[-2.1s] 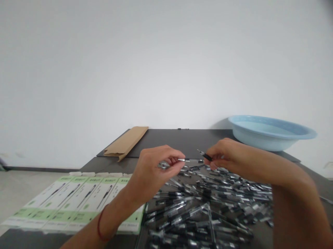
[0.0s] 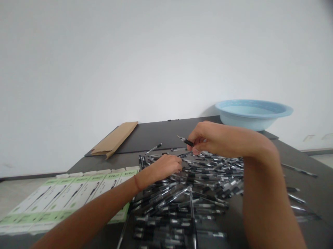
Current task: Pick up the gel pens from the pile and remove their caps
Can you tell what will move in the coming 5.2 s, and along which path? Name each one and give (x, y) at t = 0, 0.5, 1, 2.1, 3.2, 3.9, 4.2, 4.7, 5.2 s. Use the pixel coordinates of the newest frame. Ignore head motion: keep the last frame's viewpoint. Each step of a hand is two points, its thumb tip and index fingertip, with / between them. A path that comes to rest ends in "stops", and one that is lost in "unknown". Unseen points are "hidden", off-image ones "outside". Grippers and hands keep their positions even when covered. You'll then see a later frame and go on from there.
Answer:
black gel pen: (190, 143) (190, 142) (190, 140) (173, 143) (172, 144) (172, 142) stops
small silvery pen cap: hidden (170, 143) (167, 147) (169, 152) (166, 151) (166, 149) (167, 149) (167, 150) (165, 150)
left hand: (181, 171)/(178, 171) (168, 148)/(168, 146) (165, 150)/(167, 153) (166, 149)/(170, 156) (164, 153)/(167, 155) (166, 151)/(167, 151) (164, 151)/(167, 155) (166, 150)/(168, 152) (164, 151)/(164, 152)
right hand: (197, 151)/(206, 154) (196, 149)/(201, 154) (190, 151)/(197, 157) (173, 158)/(176, 160) (168, 160)/(177, 160) (168, 157)/(177, 157) stops

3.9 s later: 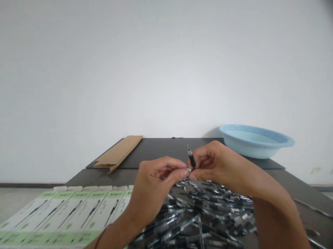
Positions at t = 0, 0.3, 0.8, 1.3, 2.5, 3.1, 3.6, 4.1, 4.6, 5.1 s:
black gel pen: (194, 164) (194, 164) (192, 164) (192, 163) (198, 164) (196, 166) (192, 169) (190, 171) stops
small silvery pen cap: (188, 171) (190, 171) (189, 172) (187, 171) hidden hidden (167, 161) (171, 165) (175, 169) (175, 169)
left hand: (188, 172)/(189, 172) (187, 173)/(190, 177) (188, 171)/(190, 174) (185, 172)/(187, 174) (158, 158)/(163, 155) (124, 150)/(132, 145) (166, 163)/(169, 163) (170, 166)/(174, 167) (177, 172)/(179, 174) (177, 173)/(181, 170)
right hand: (190, 178)/(200, 180) (191, 179)/(197, 180) (190, 177)/(199, 179) (190, 178)/(198, 180) (196, 173)/(203, 181) (196, 174)/(201, 180) (196, 175)/(198, 182) (194, 177)/(194, 183) (193, 179)/(192, 183) (193, 177)/(190, 178)

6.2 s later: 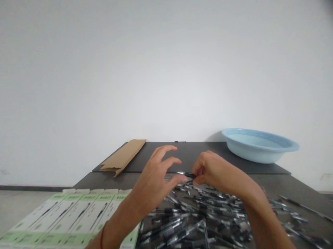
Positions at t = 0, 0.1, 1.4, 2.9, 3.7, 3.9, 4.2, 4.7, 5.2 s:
black gel pen: (193, 176) (193, 176) (193, 175) (194, 176) (194, 181) (195, 181) (199, 167) (217, 163) (233, 163)
left hand: (185, 177)/(184, 166) (184, 173)/(182, 172) (183, 174)/(181, 174) (174, 167)/(175, 169) (180, 173)/(179, 171) (181, 179)/(180, 173) (180, 170)/(184, 170) (183, 197)/(183, 196) (190, 189)/(190, 191)
right hand: (196, 180)/(196, 183) (196, 179)/(197, 183) (197, 181)/(196, 182) (198, 183)/(202, 185) (193, 194)/(190, 198) (191, 189)/(189, 197) (199, 170)/(192, 175) (220, 169)/(214, 174) (234, 168)/(232, 176)

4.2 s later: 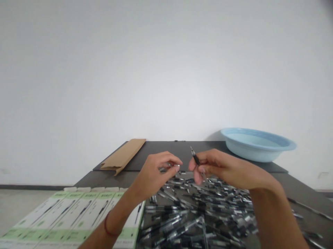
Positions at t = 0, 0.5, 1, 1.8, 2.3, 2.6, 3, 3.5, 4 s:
black gel pen: (198, 164) (216, 161) (231, 160) (240, 161) (233, 165) (234, 174) (236, 173) (239, 180) (234, 181)
small silvery pen cap: hidden hidden hidden hidden (209, 166) (213, 173) (217, 176) (219, 177) (225, 181)
left hand: (180, 167)/(183, 167) (182, 193)/(182, 193) (189, 186)/(189, 188) (194, 190)/(191, 191) (208, 170)/(210, 166) (210, 175)/(216, 176) (214, 177)/(218, 178) (216, 182)/(226, 186) (220, 183)/(228, 187)
right hand: (198, 167)/(191, 172) (218, 166)/(212, 171) (231, 165)/(230, 173) (243, 167)/(243, 171) (234, 172)/(236, 179) (236, 181)/(237, 189) (235, 186)/(236, 190) (239, 190)/(240, 186) (237, 188)/(233, 186)

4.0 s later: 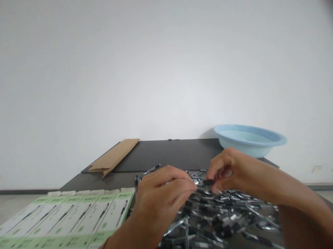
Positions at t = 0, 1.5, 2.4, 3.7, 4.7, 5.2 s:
black gel pen: (211, 183) (205, 178) (207, 185) (211, 183) (213, 187) (213, 187)
small silvery pen cap: (196, 184) (190, 179) (193, 187) (189, 182) (193, 187) (193, 188)
left hand: (191, 186)/(197, 191) (186, 178)/(190, 179) (184, 183)/(191, 188) (181, 179)/(186, 181) (183, 185)/(189, 185) (185, 185)/(192, 185)
right hand: (213, 191)/(210, 188) (207, 182)/(203, 184) (206, 188)/(206, 198) (207, 191)/(199, 191) (211, 192)/(204, 198) (212, 188)/(203, 197)

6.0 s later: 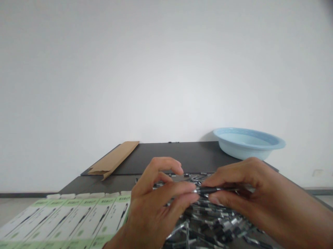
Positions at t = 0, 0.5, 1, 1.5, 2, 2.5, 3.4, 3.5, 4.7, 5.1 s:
black gel pen: (214, 190) (215, 191) (215, 188) (214, 186) (223, 176) (224, 168) (212, 163) (216, 164) (228, 162) (230, 161)
small silvery pen cap: (196, 191) (195, 191) (190, 187) (192, 187) (190, 185) (194, 190) hidden hidden hidden hidden
left hand: (190, 190)/(194, 188) (188, 189)/(194, 188) (180, 184)/(187, 185) (184, 187)/(189, 186) (188, 184)/(193, 189) (194, 190)/(197, 192) (173, 188)/(170, 192) (169, 192)/(168, 193) (190, 187)/(192, 189) (200, 180)/(202, 182)
right hand: (208, 195)/(201, 202) (209, 196)/(203, 205) (214, 190)/(204, 195) (210, 191)/(204, 189) (216, 185)/(208, 184) (225, 175)/(216, 178) (211, 169)/(207, 172) (213, 169)/(211, 167) (223, 164)/(230, 167) (225, 161)/(232, 165)

